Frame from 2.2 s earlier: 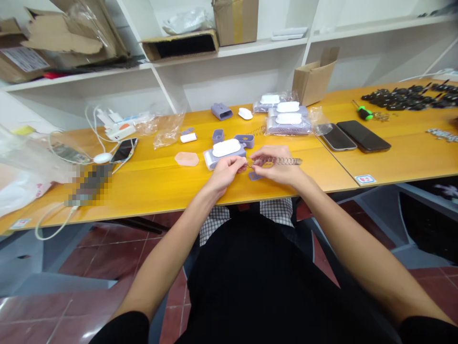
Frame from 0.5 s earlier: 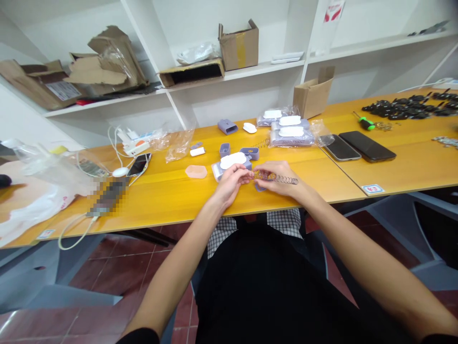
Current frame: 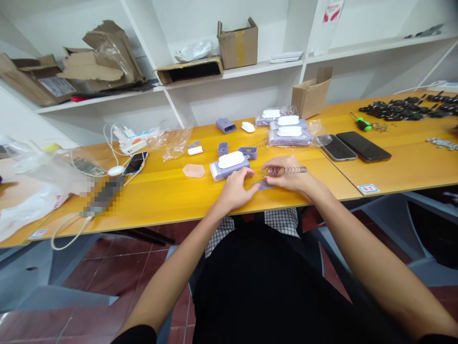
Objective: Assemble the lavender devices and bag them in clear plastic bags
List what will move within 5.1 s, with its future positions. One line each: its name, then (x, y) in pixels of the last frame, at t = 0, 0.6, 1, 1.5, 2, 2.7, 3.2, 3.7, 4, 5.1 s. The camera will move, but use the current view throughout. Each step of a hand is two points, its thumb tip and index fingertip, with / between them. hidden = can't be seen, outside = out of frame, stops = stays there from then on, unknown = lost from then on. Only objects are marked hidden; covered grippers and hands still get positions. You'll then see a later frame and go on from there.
long metal coil spring: (284, 170) (272, 179) (271, 180) (278, 181) (282, 178) (279, 174) (282, 171) (277, 170) (275, 172) (263, 176)
small flat lavender plate: (263, 185) (259, 186) (260, 185) (259, 186) (259, 184) (256, 183) (254, 181) (252, 178) (251, 179) (255, 181)
left hand: (259, 185)/(255, 176) (262, 191)/(261, 183) (262, 190)/(257, 187) (264, 190)/(254, 191) (263, 191)/(250, 192) (265, 191)/(254, 185) (264, 189)/(252, 175) (261, 182)/(252, 175) (259, 183)/(247, 176) (259, 185)/(241, 179)
right hand: (267, 177)/(261, 171) (269, 188)/(262, 187) (270, 187)/(265, 188) (265, 190)/(262, 186) (263, 189)/(260, 186) (259, 187)/(257, 184) (256, 186)/(254, 177) (253, 180)/(251, 175) (253, 181)/(249, 177) (249, 184)/(252, 182)

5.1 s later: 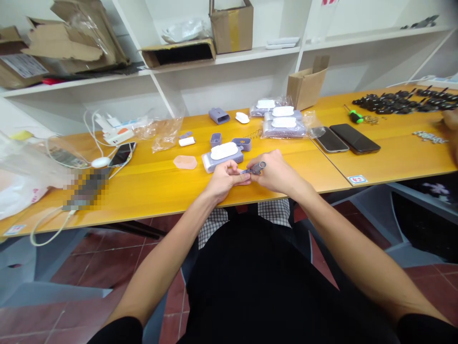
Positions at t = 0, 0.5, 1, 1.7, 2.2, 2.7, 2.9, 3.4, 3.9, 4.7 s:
long metal coil spring: (256, 168) (262, 167) (274, 163) (275, 165) (275, 165) (273, 160) (273, 159) (263, 156) (258, 152) (248, 152)
left hand: (252, 176)/(234, 171) (249, 174)/(232, 170) (248, 173)/(230, 169) (253, 176)/(236, 172) (254, 179)/(239, 174) (255, 182)/(251, 171) (254, 178)/(252, 170) (251, 179)/(253, 174) (249, 179)/(253, 178) (231, 176)/(236, 175)
right hand: (242, 176)/(245, 174) (250, 181)/(244, 177) (251, 180)/(247, 173) (255, 178)/(249, 173) (256, 179)/(251, 174) (255, 176)/(253, 172) (255, 174)/(254, 176) (254, 179)/(252, 172) (251, 177)/(253, 174) (252, 171)/(253, 172)

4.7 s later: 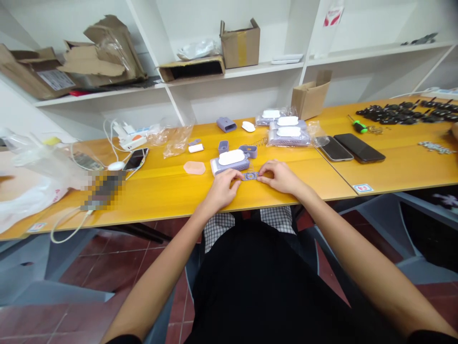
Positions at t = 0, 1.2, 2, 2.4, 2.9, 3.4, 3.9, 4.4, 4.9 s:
long metal coil spring: (254, 159) (252, 160) (244, 166) (256, 173) stops
small flat lavender plate: (250, 176) (250, 177) (250, 190) (245, 194) stops
lavender end cap with oval hole: (248, 151) (248, 151) (246, 151) (261, 154) (266, 156) (264, 155) (263, 157) stops
left hand: (239, 181)/(243, 181) (235, 187)/(236, 178) (250, 181)/(249, 178) (251, 184)/(254, 183) (251, 184)/(252, 186) stops
right hand: (258, 178)/(259, 178) (263, 174)/(266, 164) (248, 155)/(252, 146) (264, 157)/(268, 151) (273, 165)/(267, 150) (271, 166)/(265, 153) (270, 167)/(264, 157) (269, 168)/(264, 159) (266, 170)/(264, 159)

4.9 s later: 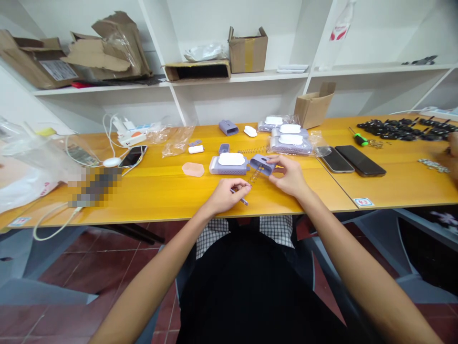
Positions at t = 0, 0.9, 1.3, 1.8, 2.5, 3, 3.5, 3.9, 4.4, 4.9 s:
lavender end cap with oval hole: (263, 165) (266, 162) (264, 163) (263, 165) (264, 164) (264, 165) (264, 165) (260, 168) (257, 173) (255, 170)
right hand: (267, 176)/(265, 165) (267, 173)/(270, 162) (267, 174)/(268, 163) (266, 175)/(266, 165) (267, 175)/(266, 164) (267, 176)/(267, 165) (267, 176)/(267, 165) (267, 179)/(264, 168) (262, 185)/(263, 171) (262, 182)/(260, 173)

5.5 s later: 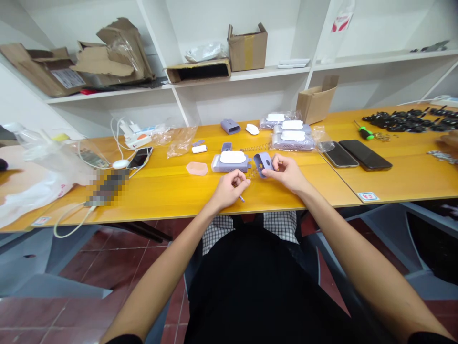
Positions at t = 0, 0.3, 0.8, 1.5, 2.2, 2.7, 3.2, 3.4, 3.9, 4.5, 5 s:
long metal coil spring: (252, 176) (246, 177) (242, 187) (247, 191) (244, 188) (259, 175) (271, 164) (272, 162) (274, 163) (271, 163) (273, 157)
small flat lavender plate: (240, 197) (234, 194) (231, 198) (237, 200) (233, 196) (243, 184) (254, 165) (257, 161) (257, 163) (256, 160) (257, 154)
lavender end cap with oval hole: (263, 165) (264, 175) (258, 187) (263, 183) (261, 185) (282, 168) (294, 165) (293, 166) (295, 164) (294, 167) (298, 162)
lavender device body with white oval top: (231, 161) (231, 161) (231, 161) (231, 161) (231, 161) (231, 161) (235, 161) (236, 163) (238, 174) (236, 171) (236, 168)
left hand: (250, 182)/(244, 184) (235, 169)/(234, 179) (232, 172)/(243, 172) (245, 174)/(238, 191) (233, 169)/(231, 189) (245, 169)/(245, 170) (230, 176)/(237, 150) (231, 175)/(242, 150) (235, 187)/(235, 162) (237, 185)/(231, 161) (237, 182)/(229, 159)
right hand: (260, 173)/(275, 171) (255, 186)/(251, 164) (256, 203)/(246, 180) (259, 199)/(251, 176) (257, 202)/(249, 179) (277, 180)/(274, 158) (285, 165)/(288, 155) (283, 167)/(287, 156) (285, 163)/(289, 154) (285, 168)/(283, 155) (290, 160)/(289, 150)

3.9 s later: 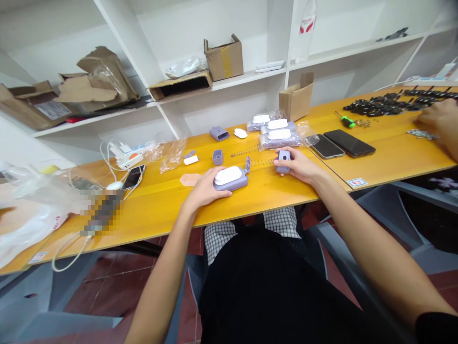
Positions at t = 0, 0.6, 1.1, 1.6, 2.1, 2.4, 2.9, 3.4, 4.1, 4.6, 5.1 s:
long metal coil spring: (264, 163) (261, 164) (262, 158) (262, 165) (262, 173) hidden hidden hidden hidden hidden hidden
lavender end cap with oval hole: (283, 161) (282, 165) (285, 159) (284, 163) (270, 172) (269, 175) stops
lavender device body with white oval top: (230, 179) (228, 176) (227, 173) (228, 173) (240, 178) (244, 181) stops
left hand: (230, 192)/(227, 168) (232, 189)/(222, 167) (231, 187)/(220, 165) (232, 188)/(221, 165) (242, 194)/(233, 169) (244, 197)/(239, 173) (244, 197)/(239, 174) (243, 197)/(238, 174) (242, 196)/(239, 174) stops
right hand: (273, 162)/(277, 153) (274, 167)/(271, 154) (278, 159)/(276, 149) (278, 164)/(273, 152) (262, 174)/(257, 163) (261, 174)/(255, 165) (262, 165)/(256, 166) (260, 170)/(254, 166) (259, 173)/(254, 167) (259, 173)/(253, 167) (255, 171)/(251, 171)

